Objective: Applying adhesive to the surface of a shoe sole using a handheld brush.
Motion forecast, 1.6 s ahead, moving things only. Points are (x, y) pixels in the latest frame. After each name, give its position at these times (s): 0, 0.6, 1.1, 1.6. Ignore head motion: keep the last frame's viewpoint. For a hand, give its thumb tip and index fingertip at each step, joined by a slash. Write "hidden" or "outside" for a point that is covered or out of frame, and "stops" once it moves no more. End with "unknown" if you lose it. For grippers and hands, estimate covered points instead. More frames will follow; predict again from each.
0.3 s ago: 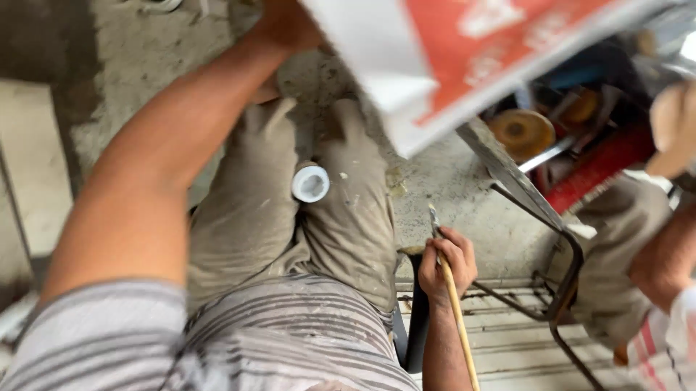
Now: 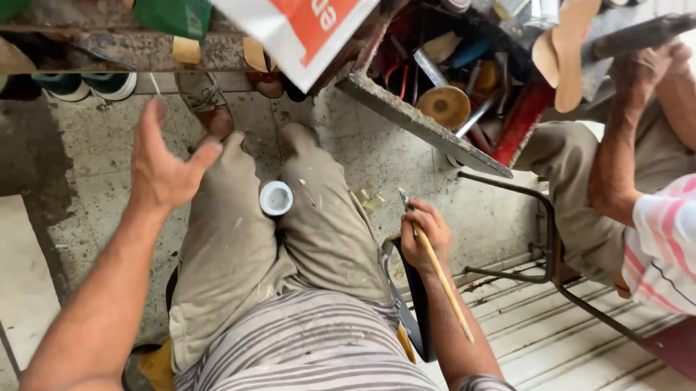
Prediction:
wooden-handled brush: (436, 266) (439, 261) (442, 231) (431, 239)
left hand: (218, 148)/(160, 100) (195, 270)/(190, 245) (227, 283)/(207, 210) (187, 176)/(172, 174)
right hand: (408, 217)/(406, 218) (409, 214)/(406, 219) (402, 190)/(401, 197) (395, 197)/(391, 204)

